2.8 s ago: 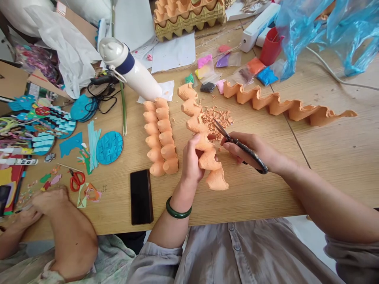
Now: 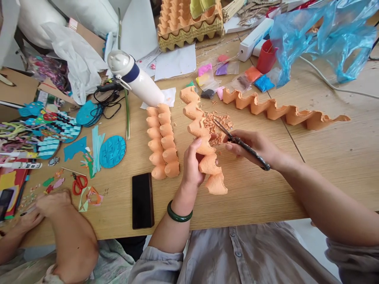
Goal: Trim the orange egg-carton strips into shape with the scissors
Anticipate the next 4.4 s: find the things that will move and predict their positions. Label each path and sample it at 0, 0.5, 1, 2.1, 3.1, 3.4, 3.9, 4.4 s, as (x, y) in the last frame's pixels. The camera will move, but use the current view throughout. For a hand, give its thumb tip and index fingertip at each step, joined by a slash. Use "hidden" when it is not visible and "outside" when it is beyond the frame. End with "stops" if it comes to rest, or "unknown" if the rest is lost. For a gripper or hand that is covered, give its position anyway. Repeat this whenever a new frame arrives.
orange egg-carton strip: (205, 138) (208, 145) (209, 145) (206, 147) (211, 151) (209, 149) (201, 139) (192, 130)
large black scissors: (239, 142) (233, 146) (232, 147) (231, 145) (228, 149) (232, 151) (234, 146) (233, 153)
right hand: (222, 148)/(226, 148) (225, 147)/(219, 142) (222, 149)/(217, 143) (230, 149)/(224, 138) (230, 147)/(224, 141) (219, 151)/(227, 159) (218, 143)/(227, 152) (218, 157)/(226, 164)

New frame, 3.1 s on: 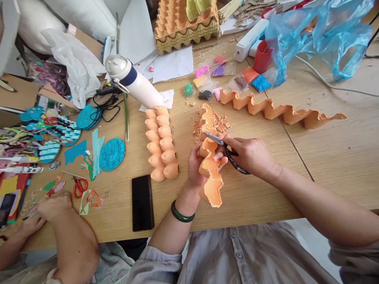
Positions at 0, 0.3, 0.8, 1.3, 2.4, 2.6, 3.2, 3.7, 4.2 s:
orange egg-carton strip: (209, 152) (207, 150) (199, 141) (189, 132) stops
large black scissors: (226, 149) (230, 151) (231, 147) (230, 153) (233, 154) (234, 155) (233, 154) (233, 155) (233, 157)
left hand: (203, 142)/(221, 135) (201, 139)/(218, 134) (199, 138)/(203, 134) (197, 138)/(195, 130) (202, 141)/(196, 129) (202, 141)/(197, 129) (199, 139)/(195, 128) (200, 139)/(197, 127) (199, 139)/(198, 130)
right hand: (228, 148)/(222, 142) (217, 151)/(225, 159) (216, 144)/(225, 153) (215, 158)/(224, 164) (215, 157)/(234, 165) (214, 157)/(236, 164) (214, 159)/(230, 165) (213, 162)/(236, 166) (214, 164)/(234, 166)

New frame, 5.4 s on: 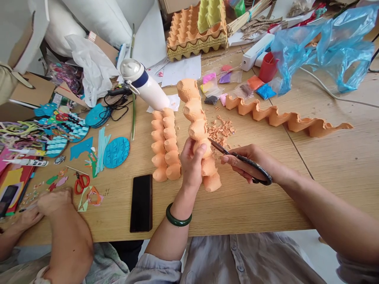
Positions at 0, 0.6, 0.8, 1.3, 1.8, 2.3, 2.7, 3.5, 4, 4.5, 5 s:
orange egg-carton strip: (200, 134) (200, 138) (199, 144) (200, 146) (204, 150) (208, 152) (208, 152) (201, 149) (200, 149) (195, 143) (196, 144)
large black scissors: (238, 159) (240, 150) (237, 147) (230, 141) (224, 146) (225, 148) (227, 146) (229, 145) (227, 141) (220, 150) (218, 151)
left hand: (206, 141)/(206, 133) (200, 138)/(208, 133) (194, 135)/(210, 136) (197, 137)/(207, 135) (201, 137)/(209, 142) (204, 137)/(213, 143) (206, 138)/(213, 144) (189, 134)/(200, 132) (189, 134)/(197, 135) (188, 138)/(193, 135) (191, 141)/(198, 136)
right hand: (217, 161)/(239, 169) (225, 147)/(234, 159) (223, 148)/(232, 154) (223, 144)/(226, 132) (225, 148)/(219, 138) (228, 144)/(220, 136) (226, 145)/(220, 139) (219, 150)/(220, 137) (216, 150)/(218, 135) (223, 155)/(214, 143) (223, 157)/(213, 142)

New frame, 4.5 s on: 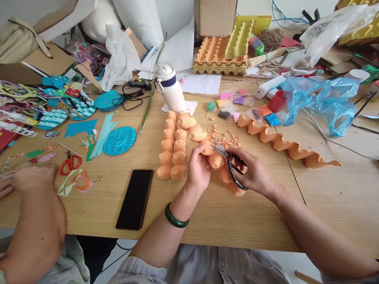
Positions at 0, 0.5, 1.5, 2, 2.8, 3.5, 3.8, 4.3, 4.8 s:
orange egg-carton strip: (208, 149) (210, 150) (211, 152) (214, 152) (216, 153) (220, 155) (220, 155) (217, 158) (217, 161)
large black scissors: (229, 160) (228, 161) (233, 164) (235, 164) (237, 166) (237, 165) (237, 165) (241, 156) (231, 161)
left hand: (203, 142)/(208, 141) (206, 146)/(213, 143) (210, 149)/(216, 144) (212, 149)/(219, 143) (217, 152)/(222, 147) (221, 153)/(226, 149) (219, 153)/(226, 149) (205, 145)/(216, 140) (205, 145)/(218, 143)
right hand: (231, 165)/(225, 153) (231, 167)/(224, 152) (235, 167)/(229, 152) (239, 165)/(231, 155) (233, 167)/(234, 167) (226, 167)/(234, 164) (226, 168)/(234, 166) (233, 160)/(233, 153) (234, 162)/(229, 151)

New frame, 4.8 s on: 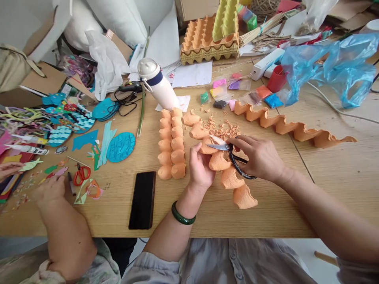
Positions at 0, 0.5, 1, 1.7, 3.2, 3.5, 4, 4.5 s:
orange egg-carton strip: (215, 155) (217, 156) (214, 154) (211, 151) (212, 151) (212, 149) (213, 148) (215, 148)
large black scissors: (231, 153) (231, 153) (236, 148) (241, 150) (243, 164) (242, 167) (238, 163) (239, 163)
left hand: (200, 140)/(213, 136) (203, 140)/(217, 136) (201, 139)/(210, 133) (200, 139)/(208, 132) (214, 143)/(205, 133) (216, 147)/(203, 131) (214, 144)/(209, 131) (217, 145)/(211, 132)
right hand: (234, 154)/(227, 143) (233, 152)/(226, 145) (229, 152)/(228, 141) (229, 154)/(228, 154) (235, 164)/(238, 173) (239, 167)/(241, 175) (241, 163)/(236, 165) (241, 163)/(239, 169)

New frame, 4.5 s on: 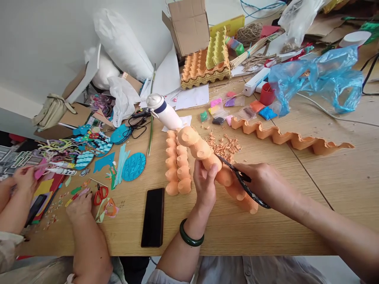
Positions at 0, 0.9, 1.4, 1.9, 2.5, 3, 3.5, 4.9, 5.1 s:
orange egg-carton strip: (213, 164) (213, 168) (211, 168) (211, 169) (209, 177) (210, 177) (211, 177) (208, 174) (210, 172)
large black scissors: (239, 175) (244, 167) hidden hidden (241, 167) (244, 165) (255, 167) (240, 169) (242, 171)
left hand: (214, 162)/(209, 149) (202, 158)/(209, 148) (208, 158)/(213, 149) (210, 158)/(216, 152) (202, 155)/(217, 153) unknown
right hand: (240, 175)/(240, 181) (226, 173)/(239, 177) unknown

